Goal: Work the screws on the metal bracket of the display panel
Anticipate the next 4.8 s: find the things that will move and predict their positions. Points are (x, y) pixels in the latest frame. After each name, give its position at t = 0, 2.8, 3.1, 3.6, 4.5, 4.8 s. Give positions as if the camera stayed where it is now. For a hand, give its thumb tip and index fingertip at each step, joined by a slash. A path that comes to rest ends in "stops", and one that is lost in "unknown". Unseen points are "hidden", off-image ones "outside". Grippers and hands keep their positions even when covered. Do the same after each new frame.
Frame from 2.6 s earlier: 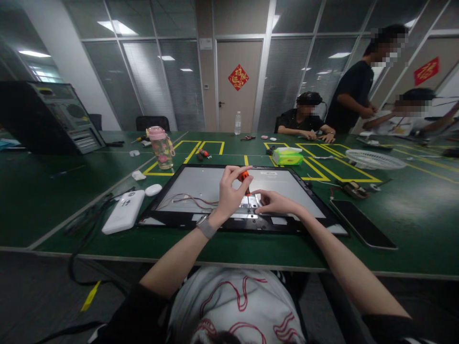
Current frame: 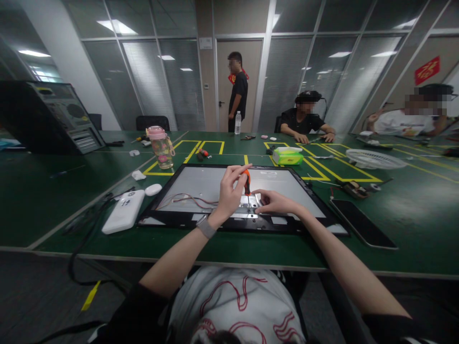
right hand: (255, 212)/(251, 196) (229, 255)/(230, 250) (257, 190)/(255, 185) (255, 214)/(249, 194) stops

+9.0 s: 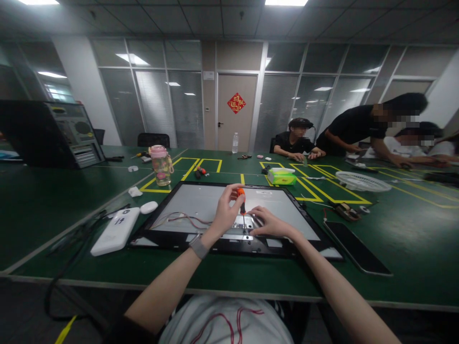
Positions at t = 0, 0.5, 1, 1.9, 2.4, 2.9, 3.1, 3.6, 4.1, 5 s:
orange and black screwdriver: (243, 207) (242, 207) (242, 207) (243, 207) (243, 206) (242, 205) (242, 205) (222, 201) (224, 202) (227, 205)
left hand: (243, 195)/(244, 188) (241, 193)/(246, 189) (240, 192)/(246, 183) (247, 198)/(246, 184) (246, 200)/(248, 184) (244, 200)/(244, 181) (244, 199)/(242, 181) (227, 195)/(224, 180) (228, 197)/(227, 183) (230, 200)/(231, 186)

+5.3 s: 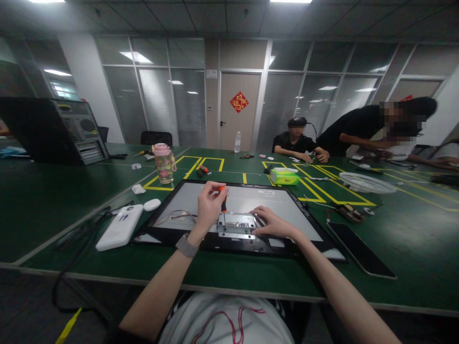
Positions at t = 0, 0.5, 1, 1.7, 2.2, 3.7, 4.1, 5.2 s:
left hand: (227, 189)/(225, 187) (225, 187)/(230, 183) (219, 186)/(227, 186) (220, 185)/(227, 178) (223, 186)/(226, 179) (221, 186)/(230, 182) (222, 187)/(231, 181) (225, 188)/(230, 184)

